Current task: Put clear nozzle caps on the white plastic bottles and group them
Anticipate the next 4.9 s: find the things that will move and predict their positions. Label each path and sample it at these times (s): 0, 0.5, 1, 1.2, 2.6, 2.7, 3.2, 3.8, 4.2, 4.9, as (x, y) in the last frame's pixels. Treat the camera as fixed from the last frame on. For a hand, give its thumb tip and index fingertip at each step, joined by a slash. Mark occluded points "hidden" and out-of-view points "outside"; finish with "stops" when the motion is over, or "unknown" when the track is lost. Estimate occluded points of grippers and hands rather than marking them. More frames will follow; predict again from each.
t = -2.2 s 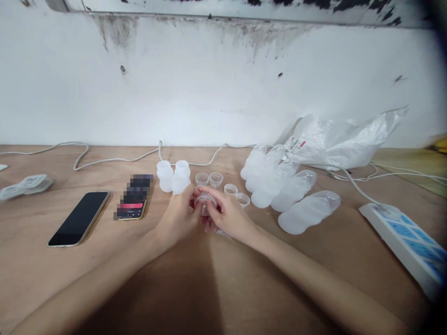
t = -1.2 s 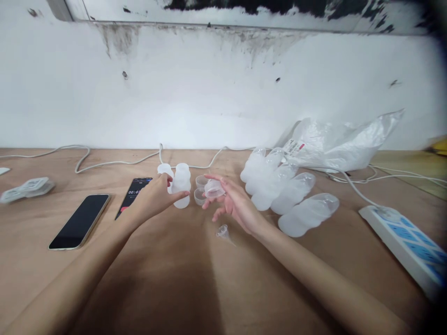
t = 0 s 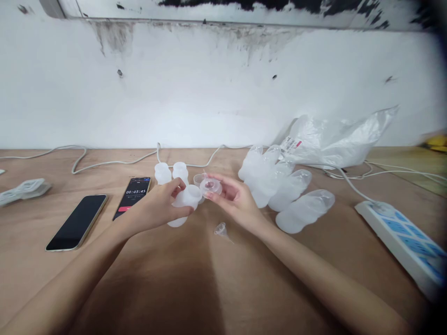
white plastic bottle: (184, 205) (194, 203) (193, 207) (194, 209) (188, 208) (188, 206) (192, 198) (192, 198) (192, 194) (195, 196)
clear nozzle with screw collar: (210, 188) (218, 176) (215, 180) (216, 179) (216, 181) (216, 180) (216, 179) (215, 181) (214, 185) (216, 187)
left hand: (192, 208)/(188, 196) (203, 195)/(208, 193) (204, 197)/(210, 192) (203, 193)/(212, 192) (201, 189)/(205, 197) (203, 193)/(204, 195) (206, 198)/(201, 187) (208, 198)/(200, 187) (207, 204)/(197, 183) (207, 206)/(206, 179)
right hand: (207, 193)/(204, 174) (218, 184)/(215, 172) (215, 188)/(210, 177) (218, 185)/(210, 178) (214, 189)/(209, 172) (214, 189)/(209, 173) (214, 187)/(210, 174) (212, 187)/(214, 178) (211, 183)/(206, 179) (211, 182)/(219, 201)

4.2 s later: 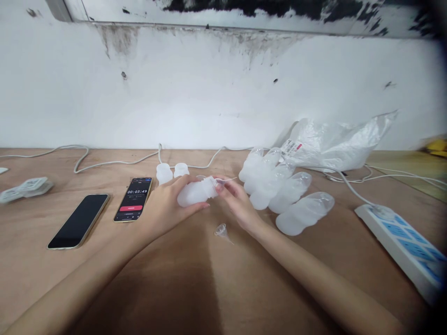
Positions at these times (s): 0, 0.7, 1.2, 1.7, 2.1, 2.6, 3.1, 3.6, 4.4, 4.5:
white plastic bottle: (193, 195) (197, 197) (194, 195) (197, 197) (189, 206) (195, 198) (191, 209) (196, 210) (190, 211) (190, 211)
clear nozzle with screw collar: (216, 186) (217, 188) (213, 185) (218, 189) (216, 185) (217, 189) (219, 187) (224, 195) (218, 192) (218, 192)
left hand: (208, 205)/(199, 184) (209, 206)/(207, 180) (208, 207)/(203, 175) (212, 208)/(211, 183) (206, 197)/(206, 184) (211, 209)/(206, 181) (208, 201)/(210, 187) (214, 213)/(214, 191) (206, 204)/(208, 188) (206, 203)/(209, 188)
right hand: (213, 183)/(208, 180) (213, 183)/(220, 202) (209, 194)/(223, 206) (214, 189)/(210, 203) (214, 203)/(201, 179) (208, 193)/(210, 197) (219, 205)/(211, 183) (213, 204)/(221, 204) (215, 209)/(217, 190) (216, 209)/(218, 192)

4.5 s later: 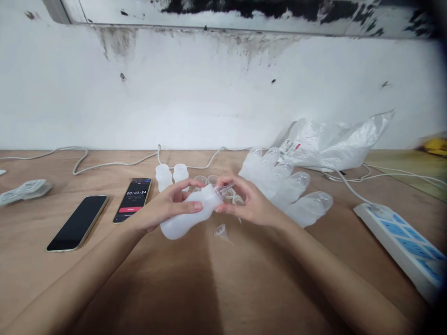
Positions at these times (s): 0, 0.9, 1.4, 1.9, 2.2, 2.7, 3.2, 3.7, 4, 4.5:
white plastic bottle: (189, 212) (198, 205) (199, 217) (203, 204) (201, 215) (205, 212) (186, 183) (184, 185) (186, 186) (183, 194)
clear nozzle with screw collar: (217, 193) (220, 194) (226, 196) (223, 193) (226, 193) (226, 193) (200, 167) (200, 172) (201, 175) (202, 188)
clear dome cap: hidden hidden (200, 194) (200, 194) (200, 194) (200, 194) (200, 194) (205, 196) (220, 185) (223, 184)
left hand: (205, 204)/(208, 188) (213, 216)/(206, 187) (217, 222)/(215, 219) (209, 212)/(202, 194) (217, 225)/(219, 214) (222, 223)/(222, 204) (200, 194)/(189, 181) (196, 195)/(184, 180) (197, 197)/(186, 182) (191, 205)/(186, 190)
right hand: (214, 209)/(216, 192) (214, 209)/(210, 189) (215, 204)/(217, 196) (209, 192)/(215, 192) (211, 206)/(206, 193) (209, 198)/(211, 197) (209, 204)/(206, 181) (211, 204)/(206, 202) (219, 194)/(222, 184) (220, 196)/(220, 172)

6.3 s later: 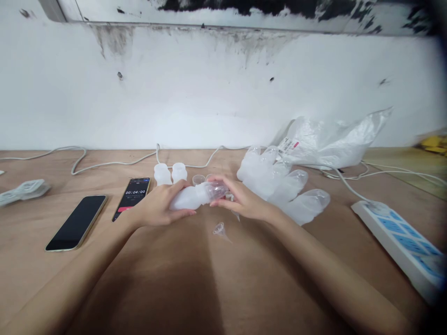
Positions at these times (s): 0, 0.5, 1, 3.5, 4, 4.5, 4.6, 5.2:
white plastic bottle: (188, 198) (187, 201) (189, 203) (275, 208) (279, 210) (280, 209) (291, 195) (291, 195)
clear dome cap: (217, 191) (214, 194) (215, 196) (285, 189) (290, 189) (291, 186) (295, 182) (295, 182)
left hand: (195, 212)/(193, 193) (195, 214)/(192, 196) (197, 216)/(193, 197) (205, 205)/(202, 193) (205, 207)/(202, 195) (204, 204)/(201, 193) (202, 202)/(199, 191) (204, 230)/(203, 227)
right hand: (211, 203)/(207, 183) (210, 205)/(204, 189) (209, 209)/(204, 192) (278, 200)/(281, 188) (283, 197)/(284, 185) (281, 192)/(283, 178) (277, 185)/(278, 173) (241, 210)/(232, 204)

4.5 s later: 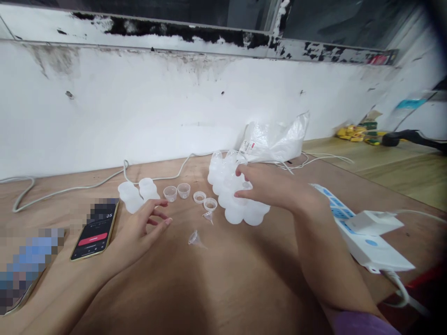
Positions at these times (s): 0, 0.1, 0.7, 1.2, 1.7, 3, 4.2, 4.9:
clear pointed nozzle: (196, 239) (196, 239) (196, 239) (189, 240) (172, 224) (160, 216) (170, 221) (173, 220)
translucent screw collar ring: (210, 204) (210, 204) hidden hidden (192, 201) (186, 210) (170, 219) (173, 220)
left hand: (170, 218)/(168, 206) (168, 215)/(166, 205) (176, 243)/(176, 241) (189, 245)/(191, 248) (171, 227)/(173, 232) (160, 219)/(161, 221) (166, 230)/(171, 233) (165, 223)/(164, 217)
right hand: (238, 191)/(239, 178) (232, 187)/(233, 175) (211, 214)/(203, 210) (214, 211)/(204, 211) (197, 206)/(190, 208) (187, 206)/(179, 206) (173, 224)/(167, 207) (174, 222)/(169, 208)

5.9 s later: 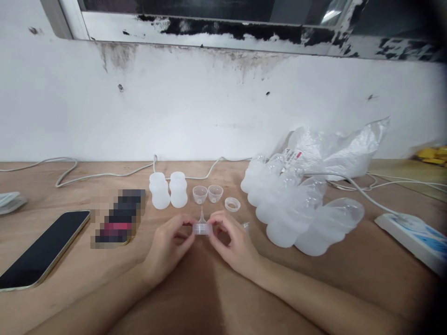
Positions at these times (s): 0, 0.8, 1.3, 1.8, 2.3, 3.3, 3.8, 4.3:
clear pointed nozzle: (202, 221) (202, 226) (203, 229) stops
left hand: (193, 233)/(198, 227) (198, 230)/(196, 233) (202, 226)/(200, 229) (200, 225)/(196, 232) (198, 224)/(194, 231) (199, 228)/(195, 226) (196, 227)/(195, 227) (195, 229)/(194, 232)
right hand: (212, 232)/(207, 228) (208, 229)/(208, 229) (206, 225)/(207, 227) (204, 224)/(204, 228) (201, 225)/(203, 229) (204, 231)/(204, 222) stops

